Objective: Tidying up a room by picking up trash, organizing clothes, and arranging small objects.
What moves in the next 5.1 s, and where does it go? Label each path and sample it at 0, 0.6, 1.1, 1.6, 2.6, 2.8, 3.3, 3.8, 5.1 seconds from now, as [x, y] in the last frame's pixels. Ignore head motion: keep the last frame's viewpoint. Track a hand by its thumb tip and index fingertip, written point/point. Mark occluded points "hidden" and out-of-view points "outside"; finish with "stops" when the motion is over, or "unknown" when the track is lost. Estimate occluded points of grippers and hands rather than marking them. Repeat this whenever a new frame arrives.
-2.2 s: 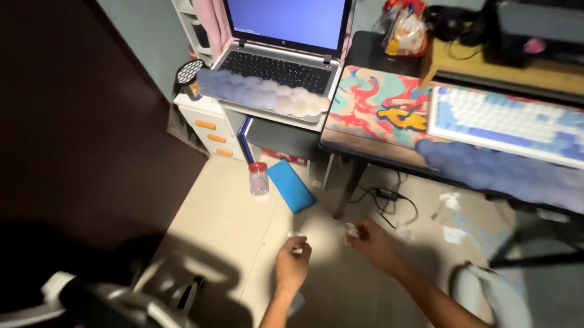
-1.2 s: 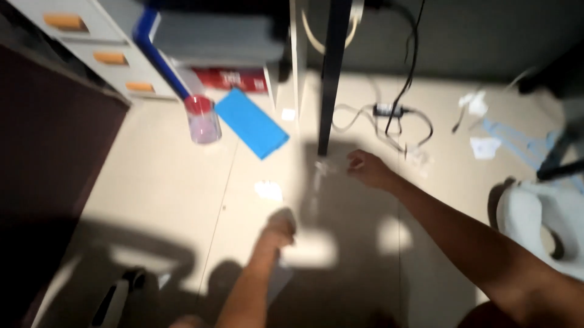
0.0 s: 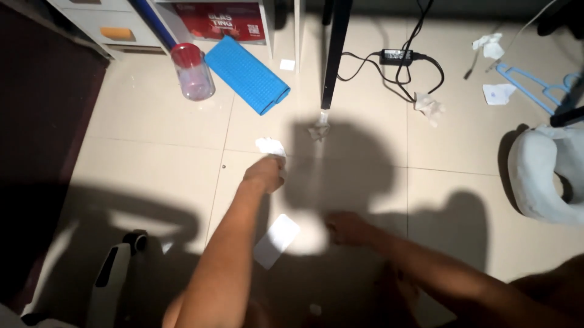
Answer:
crumpled off-white tissue: [428, 106] [428, 106] [428, 106] [428, 106] [428, 106] [432, 105] [445, 103] [438, 137] [438, 137]
white paper scrap with blue mark: [498, 93] [498, 93] [498, 93] [498, 93] [498, 93] [498, 93] [498, 93] [502, 89] [410, 122]
left hand: [279, 181]/[281, 169] [277, 172]/[276, 152] [270, 176]/[274, 156] [273, 178]/[275, 158] [313, 164]/[313, 144] [373, 154]/[372, 135] [432, 127]/[437, 100] [423, 141]/[431, 121] [405, 160]/[411, 141]
right hand: [333, 236]/[334, 230] [314, 271]/[313, 269] [322, 215]/[317, 209] [308, 294]/[304, 291] [359, 166]/[353, 157] [440, 171]/[431, 160] [456, 128]/[445, 119] [475, 110]/[481, 93] [454, 116]/[455, 108]

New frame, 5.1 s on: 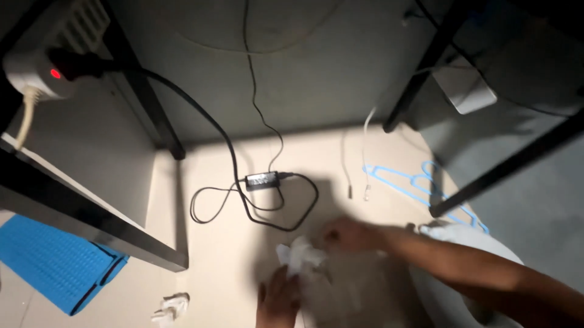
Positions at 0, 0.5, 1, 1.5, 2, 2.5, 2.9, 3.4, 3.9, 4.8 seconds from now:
light blue plastic hanger: [422, 190] [413, 185] [362, 182] [321, 230] hidden hidden hidden hidden hidden hidden
white paper scrap with blue mark: [287, 257] [287, 257] [287, 257] [287, 257] [287, 257] [287, 257] [287, 257] [287, 257] [287, 257] [246, 313]
crumpled white paper scrap: [308, 252] [308, 252] [308, 252] [308, 252] [308, 252] [308, 252] [308, 252] [308, 252] [308, 252] [246, 295]
left hand: [298, 308]/[298, 281] [269, 288]/[262, 260] [272, 318]/[258, 280] [223, 317]/[229, 299] outside unknown
right hand: [332, 239]/[332, 227] [395, 198]/[396, 185] [360, 192]/[354, 188] [334, 218]/[326, 211] outside unknown

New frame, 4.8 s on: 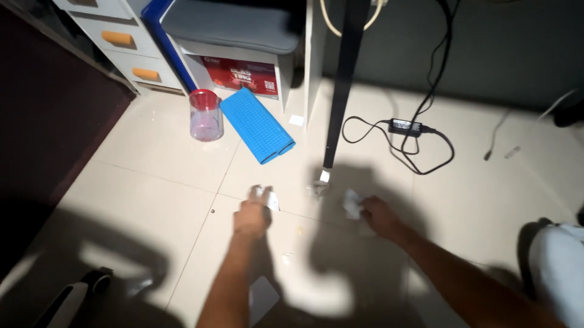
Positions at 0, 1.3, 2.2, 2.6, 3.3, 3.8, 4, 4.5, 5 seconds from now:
folded blue textured mat: [257, 126] [257, 126] [257, 126] [257, 126] [257, 126] [257, 126] [249, 127] [214, 189] [194, 206]
crumpled white tissue: [269, 198] [284, 177] [261, 199] [302, 148] [298, 161] [288, 138] [288, 141] [249, 180] [277, 120]
small twisted tissue scrap: [318, 190] [283, 202] hidden hidden hidden hidden hidden hidden hidden
left hand: [263, 214]/[269, 188] [266, 204]/[269, 200] [239, 213]/[235, 212] [272, 162]/[274, 159] [211, 202]/[214, 198] [198, 187]/[206, 192] [192, 183]/[202, 187] [221, 201]/[222, 201] [187, 225]/[184, 227]
right hand: [366, 213]/[361, 206] [278, 187]/[279, 186] [252, 209]/[248, 203] [284, 147]/[277, 145] [288, 171]/[295, 165] [275, 141]/[284, 134] [276, 152]/[279, 145] [246, 182]/[242, 178] [273, 125]/[278, 121]

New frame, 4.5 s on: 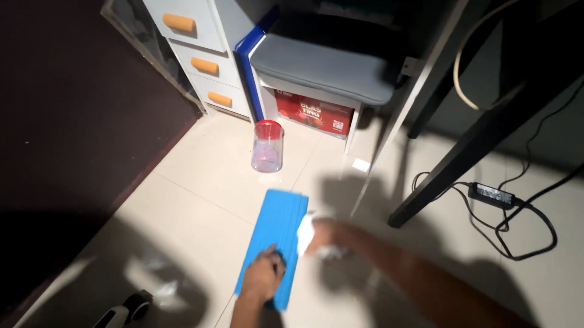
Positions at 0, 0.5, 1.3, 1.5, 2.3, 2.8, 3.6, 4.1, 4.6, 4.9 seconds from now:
folded blue textured mat: [273, 246] [243, 253] [257, 255] [227, 278] [221, 278] stops
crumpled white tissue: [307, 234] [342, 166] [279, 234] [251, 258] [377, 212] outside hidden hidden outside outside
left hand: [281, 265]/[281, 264] [233, 276]/[229, 276] [247, 263]/[254, 267] [227, 273]/[235, 278] [372, 225]/[380, 229] outside outside outside outside outside
right hand: [308, 241]/[303, 234] [341, 175]/[346, 171] [273, 245]/[269, 243] [245, 275]/[237, 268] [375, 243]/[360, 223] outside outside outside outside outside

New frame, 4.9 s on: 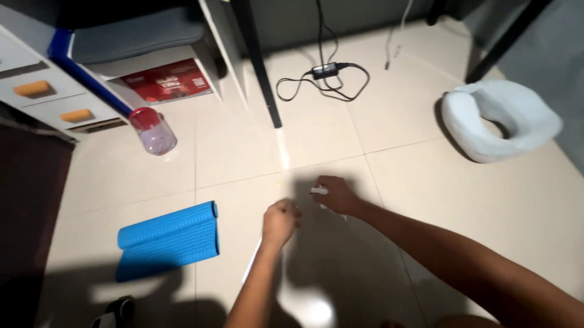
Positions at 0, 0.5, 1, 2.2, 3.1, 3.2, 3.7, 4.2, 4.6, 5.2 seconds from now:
crumpled white tissue: [320, 191] [300, 185] [284, 180] hidden hidden hidden hidden hidden hidden hidden
left hand: [291, 203]/[297, 209] [233, 215]/[237, 221] [234, 204]/[237, 214] unknown
right hand: [312, 195]/[317, 193] [277, 191]/[275, 188] [283, 190]/[281, 187] unknown

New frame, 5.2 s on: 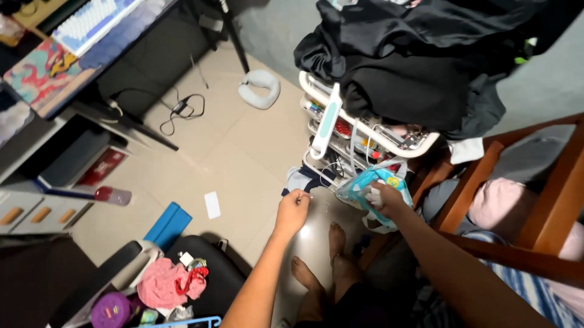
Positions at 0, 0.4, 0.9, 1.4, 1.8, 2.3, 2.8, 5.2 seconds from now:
light gray neck pillow: [259, 88] [259, 88] [259, 88] [259, 88] [259, 88] [259, 88] [259, 88] [217, 120]
turquoise printed plastic bag: [376, 190] [376, 198] [376, 201] [379, 198] [342, 192] [342, 192] [342, 192] hidden
left hand: [306, 197]/[310, 198] [301, 205]/[305, 206] [301, 204]/[305, 207] [285, 193]/[295, 199] [264, 158]/[274, 161] [246, 125]/[252, 132] [179, 151]/[185, 153] unknown
right hand: [373, 182]/[371, 184] [384, 183]/[377, 187] [378, 196]/[374, 194] [362, 197]/[363, 195] [292, 170]/[285, 166] [286, 112]/[282, 116] [321, 116]/[319, 109] [211, 81]/[208, 93]

